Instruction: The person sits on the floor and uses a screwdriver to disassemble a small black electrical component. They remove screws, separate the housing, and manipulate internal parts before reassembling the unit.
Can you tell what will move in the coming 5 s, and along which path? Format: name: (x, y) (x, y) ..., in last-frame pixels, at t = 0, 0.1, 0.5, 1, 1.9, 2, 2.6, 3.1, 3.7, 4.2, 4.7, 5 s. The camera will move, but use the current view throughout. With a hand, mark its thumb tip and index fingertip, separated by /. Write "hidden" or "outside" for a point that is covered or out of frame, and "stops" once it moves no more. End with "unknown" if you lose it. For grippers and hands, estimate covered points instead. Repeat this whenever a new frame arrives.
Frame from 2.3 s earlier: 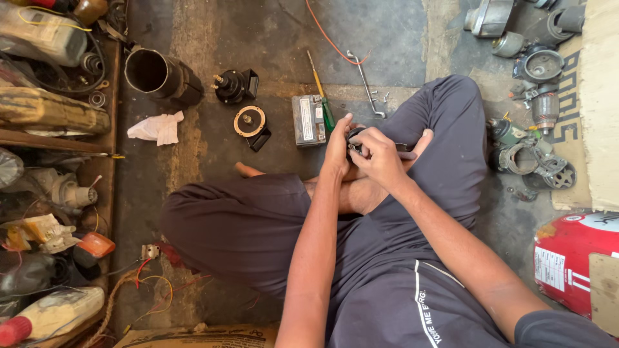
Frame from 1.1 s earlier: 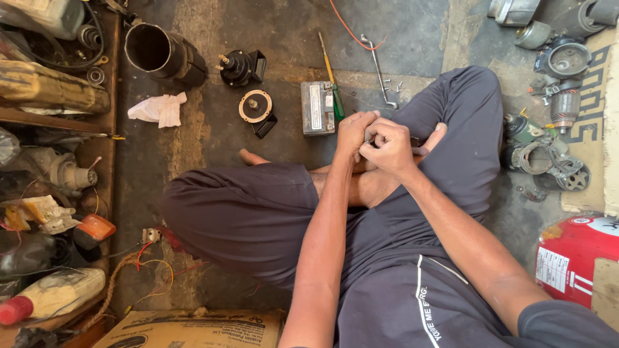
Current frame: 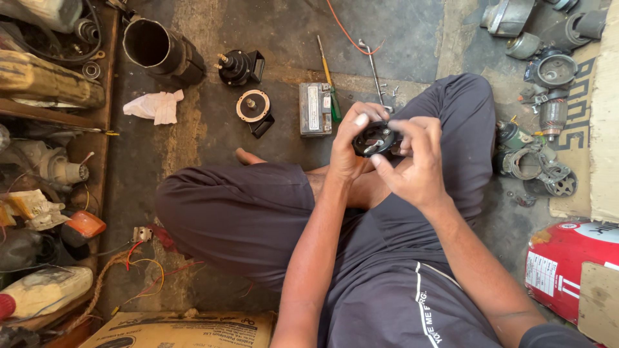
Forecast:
round black horn housing: (375, 140) (379, 140) (385, 139) (386, 139) (380, 137) (382, 134) (382, 126) (396, 127) (393, 140) (393, 142) (389, 142) (395, 146)
left hand: (362, 119)/(372, 121) (367, 120)/(375, 121) (386, 122)/(390, 116) (384, 118)/(390, 119) (369, 113)/(380, 115) (362, 111)/(380, 110) (352, 111)/(383, 103) (378, 114)/(387, 112) (375, 115)/(394, 116) (377, 115)/(400, 122) (370, 120)/(393, 118) (382, 127)/(398, 124)
right hand: (376, 158)/(394, 124) (366, 161)/(397, 115) (375, 154)/(391, 123) (377, 155)/(394, 121) (373, 156)/(382, 112) (375, 153)/(394, 103) (395, 136)/(395, 115) (414, 125)/(409, 118) (384, 154)/(384, 136) (385, 152)/(386, 140) (453, 123)/(442, 112) (391, 157)/(397, 123)

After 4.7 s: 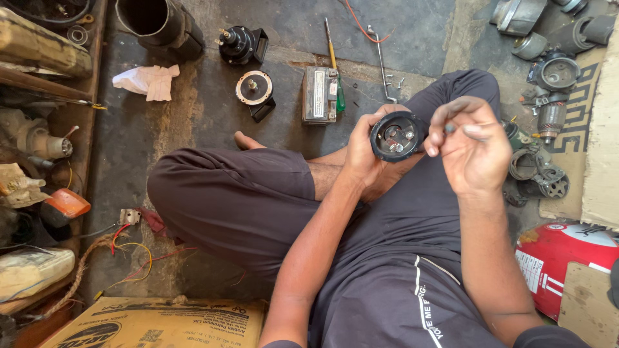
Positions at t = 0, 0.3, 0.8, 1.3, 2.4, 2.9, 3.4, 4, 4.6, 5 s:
round black horn housing: (397, 136) (403, 142) (400, 146) (403, 151) (452, 143) (453, 137) (429, 144) (412, 152) (405, 153) (390, 130)
small metal screw: hidden hidden hidden hidden (439, 135) (433, 125) (432, 122) (432, 125) (420, 122) (345, 93)
left hand: (379, 113)/(403, 113) (389, 121)/(406, 119) (383, 122)/(406, 120) (383, 121)/(403, 125) (437, 144)/(439, 131) (424, 129)/(428, 121) (425, 134)/(425, 120) (425, 136)/(425, 121) (414, 134)/(409, 125) (341, 100)/(334, 93)
right hand: (468, 122)/(457, 109) (398, 152)/(409, 118) (392, 158)/(397, 124) (393, 155)/(394, 133) (451, 122)/(441, 133) (468, 121)/(439, 125) (445, 122)/(424, 130) (418, 124)/(403, 127) (416, 127)/(399, 133) (397, 122)/(393, 118)

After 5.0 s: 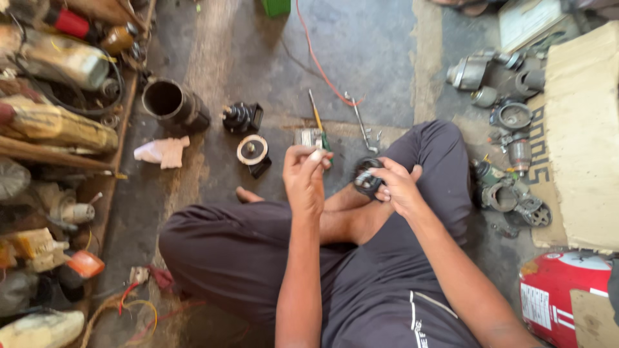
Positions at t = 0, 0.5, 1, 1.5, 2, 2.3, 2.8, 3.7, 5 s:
round black horn housing: (368, 177) (334, 146) (329, 145) (338, 145) stops
small metal screw: (320, 150) hidden hidden hidden (378, 179) (380, 178) (373, 174) (344, 157) (353, 153)
left hand: (318, 155)/(311, 151) (310, 156)/(305, 151) (323, 156)/(322, 150) (368, 176)/(371, 172) (371, 175)/(374, 173) (378, 175)/(373, 174) (369, 170)/(367, 171) (342, 159)/(343, 159) (351, 156)/(350, 154)
right hand: (374, 169)/(371, 167) (340, 143)/(342, 134) (341, 140)/(344, 128) (390, 182)/(385, 176) (382, 181)/(378, 182) (382, 178)/(381, 179) (378, 176)/(377, 176) (348, 159)/(349, 153) (360, 151)/(356, 148)

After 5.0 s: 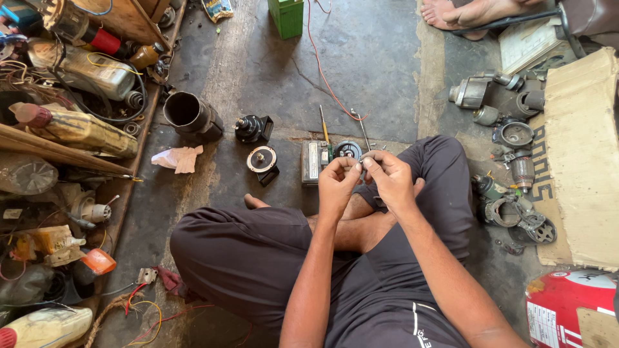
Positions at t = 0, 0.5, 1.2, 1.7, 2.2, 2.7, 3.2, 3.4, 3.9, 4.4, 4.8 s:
small metal screw: (361, 163) (360, 165) (354, 168) (363, 170) (364, 169) (364, 167) (363, 168) (364, 166) (360, 170) (365, 170) (374, 164)
left hand: (358, 166)/(357, 164) (358, 167)/(357, 163) (353, 170)/(353, 168) (359, 172)/(359, 173) (349, 168)/(352, 176) (362, 171)/(361, 168) (361, 171)/(363, 169) (362, 171)/(363, 169) (360, 172)/(361, 172) (360, 173)/(362, 172) (364, 170)/(361, 168)
right hand: (367, 161)/(363, 159) (365, 164)/(363, 161) (360, 168)/(358, 165) (372, 166)/(365, 167) (376, 163)/(371, 166) (367, 166)/(369, 167) (366, 167)/(369, 166) (366, 166)/(369, 165) (364, 169)/(367, 170) (375, 164)/(369, 169) (382, 159)/(381, 164)

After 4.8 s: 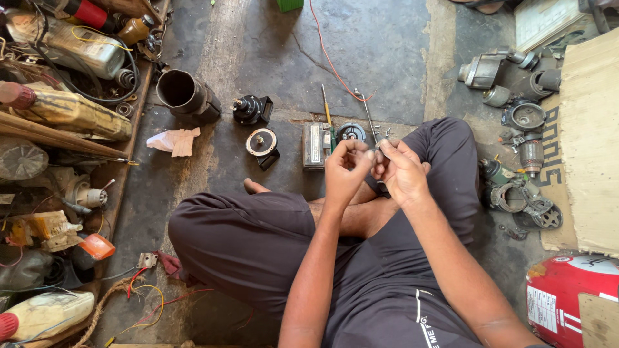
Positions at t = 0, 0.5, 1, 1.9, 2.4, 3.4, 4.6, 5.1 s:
small metal screw: (378, 148) (371, 148) (366, 153) (372, 158) stops
right hand: (387, 143)/(385, 148) (378, 148)/(377, 151) (371, 153)/(372, 153) (381, 150)/(376, 155) (381, 149)/(381, 151) (379, 154)/(376, 156) (384, 154)/(385, 155) (378, 156)/(381, 157)

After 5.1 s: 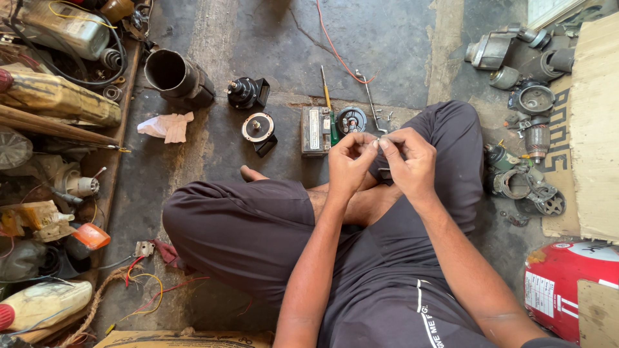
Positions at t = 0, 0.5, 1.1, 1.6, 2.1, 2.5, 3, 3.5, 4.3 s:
left hand: (376, 144)/(375, 141) (373, 146)/(372, 143) (376, 143)/(374, 139) (375, 146)/(375, 143) (377, 150)/(372, 146) (366, 145)/(369, 145) (323, 127)/(326, 129) (300, 139)/(285, 127) (377, 128)/(372, 109)
right hand: (382, 141)/(385, 141) (380, 142)/(381, 144) (392, 137)/(390, 140) (382, 142)/(383, 144) (384, 144)/(386, 143) (385, 146)/(383, 143) (414, 118)/(415, 116) (377, 94)/(374, 83) (402, 156)/(402, 143)

